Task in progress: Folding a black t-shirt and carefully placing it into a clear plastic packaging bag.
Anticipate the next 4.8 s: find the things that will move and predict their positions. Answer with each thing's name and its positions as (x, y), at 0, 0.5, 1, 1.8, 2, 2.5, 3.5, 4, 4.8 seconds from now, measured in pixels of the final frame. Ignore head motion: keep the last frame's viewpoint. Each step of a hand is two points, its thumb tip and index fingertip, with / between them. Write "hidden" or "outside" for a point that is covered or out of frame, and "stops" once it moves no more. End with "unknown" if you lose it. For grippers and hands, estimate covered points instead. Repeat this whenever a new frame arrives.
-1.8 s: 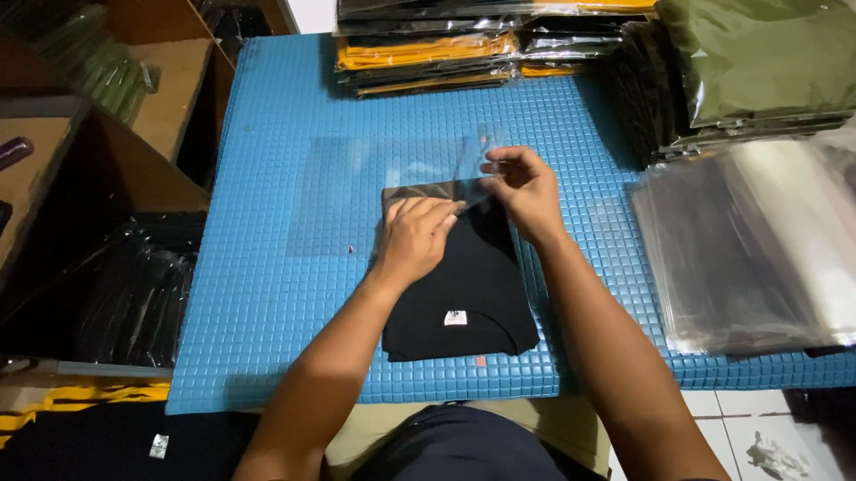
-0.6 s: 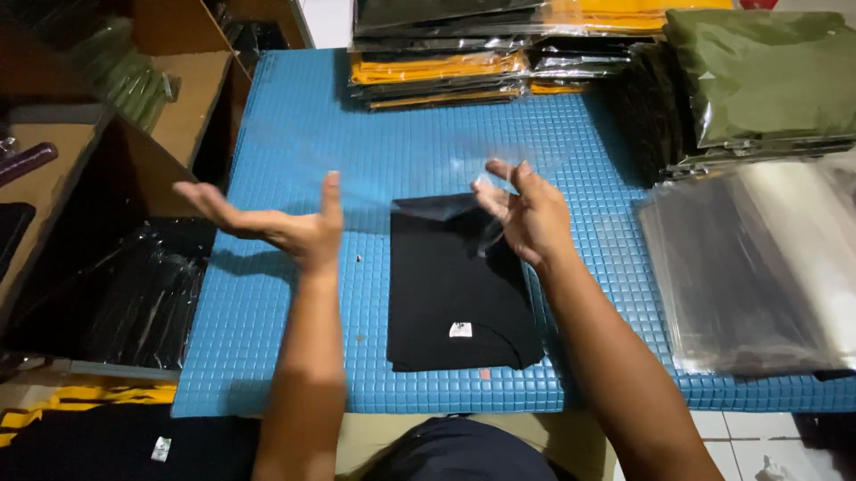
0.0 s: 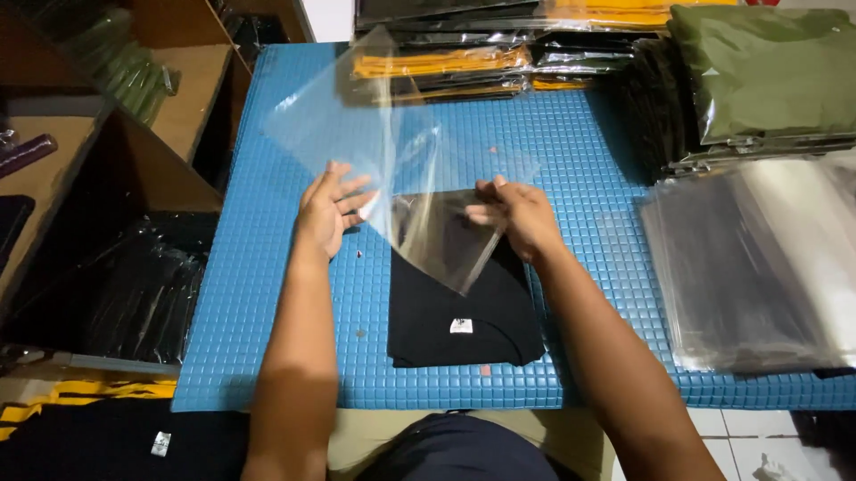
clear plastic bag: (399, 158) (399, 186) (388, 187) (437, 208) (442, 217) (501, 227) (512, 256) (512, 262) (497, 255)
left hand: (331, 162)/(348, 167) (335, 176)/(267, 170) (456, 235)/(440, 242) (509, 281)/(509, 285) (530, 287)/(531, 283) (581, 356)/(551, 329) (338, 164)/(380, 171) (348, 163)/(372, 174) (338, 160)/(352, 184)
right hand: (497, 177)/(483, 187) (506, 173)/(482, 189) (491, 195)/(445, 185) (448, 240)/(426, 199) (423, 221)/(433, 197) (439, 194)/(452, 158) (393, 222)/(391, 186) (416, 201)/(439, 183) (389, 228)/(387, 186)

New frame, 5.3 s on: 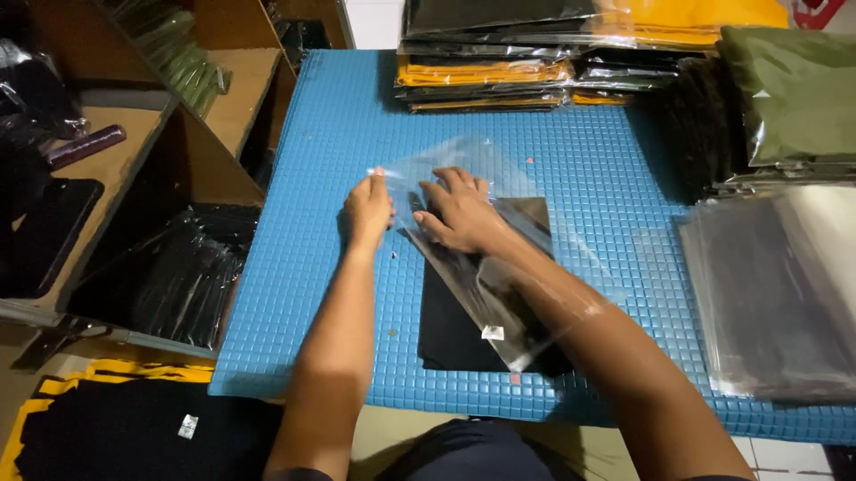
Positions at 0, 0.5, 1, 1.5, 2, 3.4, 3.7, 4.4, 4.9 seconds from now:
clear plastic bag: (492, 247) (431, 209) (400, 192) (391, 175) stops
folded black t-shirt: (491, 287) (491, 287) (491, 287) (491, 287) (488, 283) (574, 255) (577, 245) (552, 249) (541, 256)
left hand: (382, 170)/(396, 194) (355, 163)/(313, 157) (458, 226)/(470, 207) (449, 216)/(450, 211) (435, 211)/(433, 212) (543, 249)/(492, 202) (545, 247)/(495, 206) (526, 243)/(497, 192) (532, 248)/(506, 187)
right hand: (417, 217)/(420, 185) (432, 269)/(434, 210) (427, 260)/(435, 214) (507, 261)/(559, 230) (509, 267)/(537, 208) (609, 241)/(604, 180) (600, 241)/(603, 182) (580, 246)/(588, 185) (550, 244)/(558, 187)

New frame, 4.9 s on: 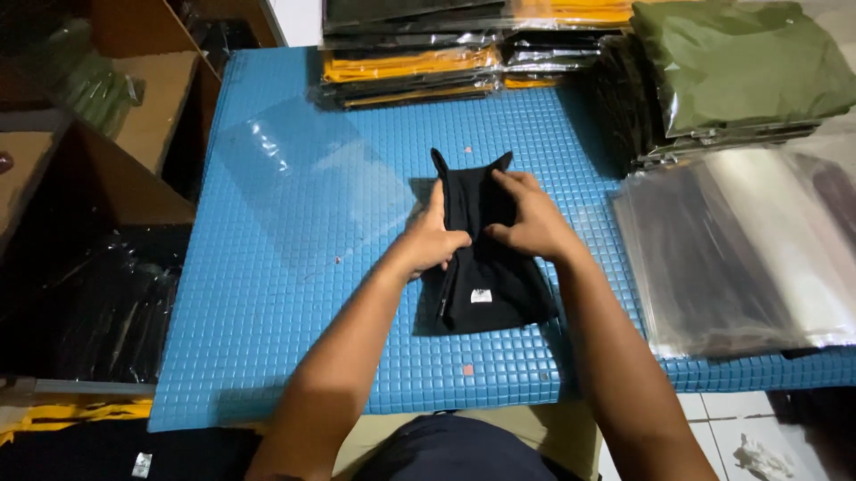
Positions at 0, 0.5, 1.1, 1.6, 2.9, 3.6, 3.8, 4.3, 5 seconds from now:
folded black t-shirt: (481, 246) (470, 253) (476, 258) (478, 283) (465, 273) (473, 251) (488, 241) stops
left hand: (467, 240)/(439, 180) (461, 243)/(438, 180) (473, 246)/(470, 202) (440, 201)/(435, 191) (421, 186)/(406, 188) (393, 181)/(374, 167) (392, 246)/(367, 196) (396, 241)/(394, 217) (414, 243)/(387, 200)
right hand: (489, 232)/(493, 175) (468, 230)/(453, 176) (482, 237)/(460, 189) (484, 256)/(438, 211) (443, 249)/(431, 235) (464, 232)/(444, 201) (483, 223)/(467, 191) (487, 221)/(475, 191) (485, 225)/(473, 194)

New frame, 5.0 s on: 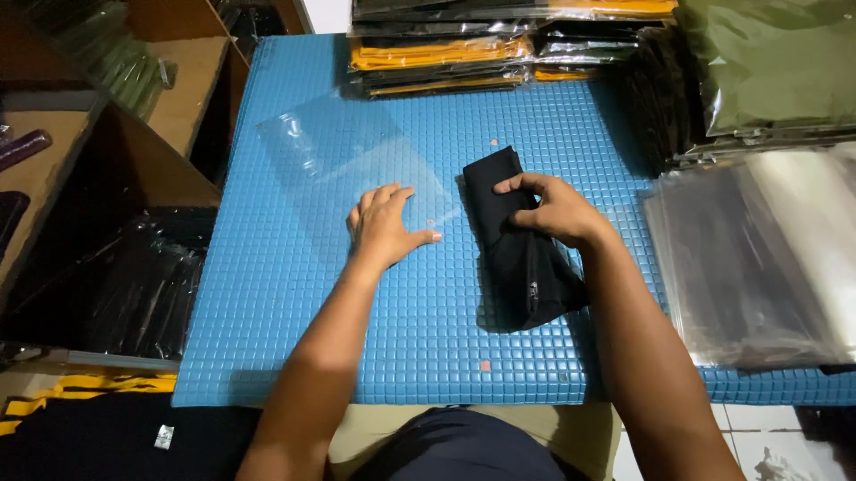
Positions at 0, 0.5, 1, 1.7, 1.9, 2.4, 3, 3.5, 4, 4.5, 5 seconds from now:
folded black t-shirt: (519, 240) (518, 241) (516, 244) (516, 245) (517, 243) (519, 266) (489, 291) (483, 284) (474, 276) (469, 265) (463, 269)
left hand: (436, 237)/(411, 193) (410, 199)/(407, 200) (418, 222)/(401, 180) (372, 212)/(376, 201) (369, 206)/(375, 218) (384, 242)/(394, 244) (385, 236)/(393, 239) (375, 239)/(386, 234) (384, 213)/(380, 206) (352, 211)/(372, 178) (362, 226)/(366, 210)
right hand: (510, 222)/(499, 190) (511, 224)/(497, 190) (507, 226)/(494, 194) (508, 227)/(494, 195) (509, 224)/(492, 190) (502, 254)/(475, 220) (465, 288)/(434, 263) (456, 268)/(422, 253) (447, 257)/(412, 243) (444, 239)/(412, 222) (442, 241)/(412, 223)

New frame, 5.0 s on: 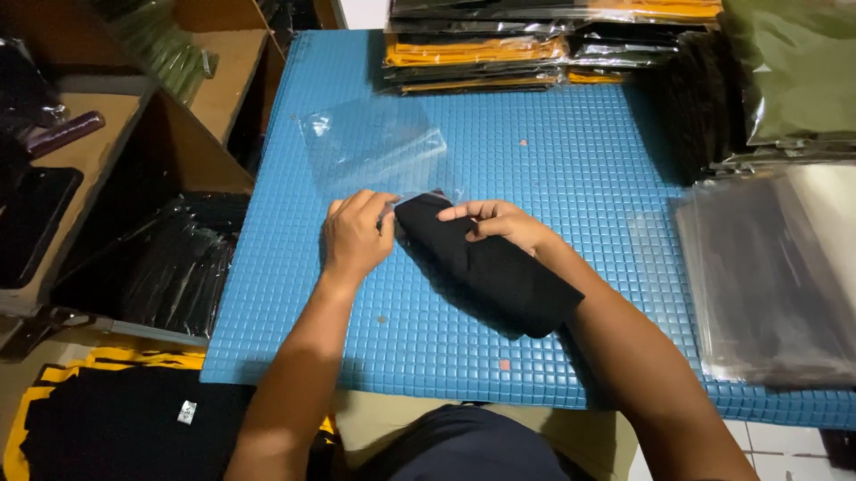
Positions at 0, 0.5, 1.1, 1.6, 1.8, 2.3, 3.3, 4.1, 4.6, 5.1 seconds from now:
clear plastic bag: (379, 160) (380, 164) (377, 163) (395, 165) (396, 163) (400, 172) (400, 176) (399, 177) (387, 169) (399, 177)
folded black t-shirt: (487, 266) (482, 266) (479, 277) (482, 269) (483, 267) (483, 260) (469, 265) (450, 262) (436, 242) (452, 268)
left hand: (390, 218)/(395, 203) (409, 209)/(414, 213) (411, 214)/(416, 214) (380, 206)/(338, 165) (387, 199)/(336, 183) (425, 238)/(414, 213) (385, 231)/(400, 195) (374, 201)/(382, 200) (374, 201)/(372, 202) (399, 225)/(388, 211)
right hand: (468, 237)/(439, 217) (468, 233)/(445, 211) (463, 258)/(445, 176) (475, 241)/(451, 189) (475, 240)/(455, 187) (475, 238)/(464, 168) (456, 241)/(440, 180) (467, 271)/(468, 247) (467, 229)/(443, 205) (465, 246)/(482, 180)

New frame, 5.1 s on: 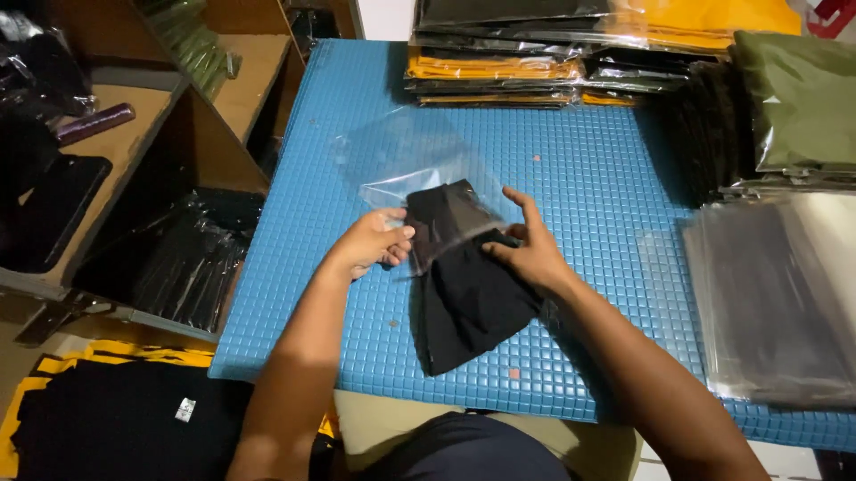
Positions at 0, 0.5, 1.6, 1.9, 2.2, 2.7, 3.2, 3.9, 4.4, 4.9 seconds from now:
clear plastic bag: (419, 184) (424, 181) (411, 172) (414, 171) (422, 170) (481, 200) (475, 196) stops
folded black t-shirt: (467, 275) (468, 269) (469, 269) (466, 264) (463, 254) (486, 297) (490, 279) (481, 266) stops
left hand: (415, 231)/(403, 217) (467, 249)/(448, 202) (435, 217)/(435, 221) (436, 217)/(438, 225) (437, 220)/(436, 226) (428, 226)/(429, 249) (432, 235)/(432, 247) (420, 228)/(419, 235) (424, 229)/(423, 196) (427, 226)/(431, 192)
right hand: (481, 254)/(500, 191) (482, 253)/(506, 245) (426, 216)/(425, 179) (432, 205)/(422, 179) (434, 186)/(440, 171) (489, 223)/(495, 200) (474, 207)/(465, 193) (497, 197)/(487, 191) (485, 198)/(478, 194) (495, 192)/(483, 190)

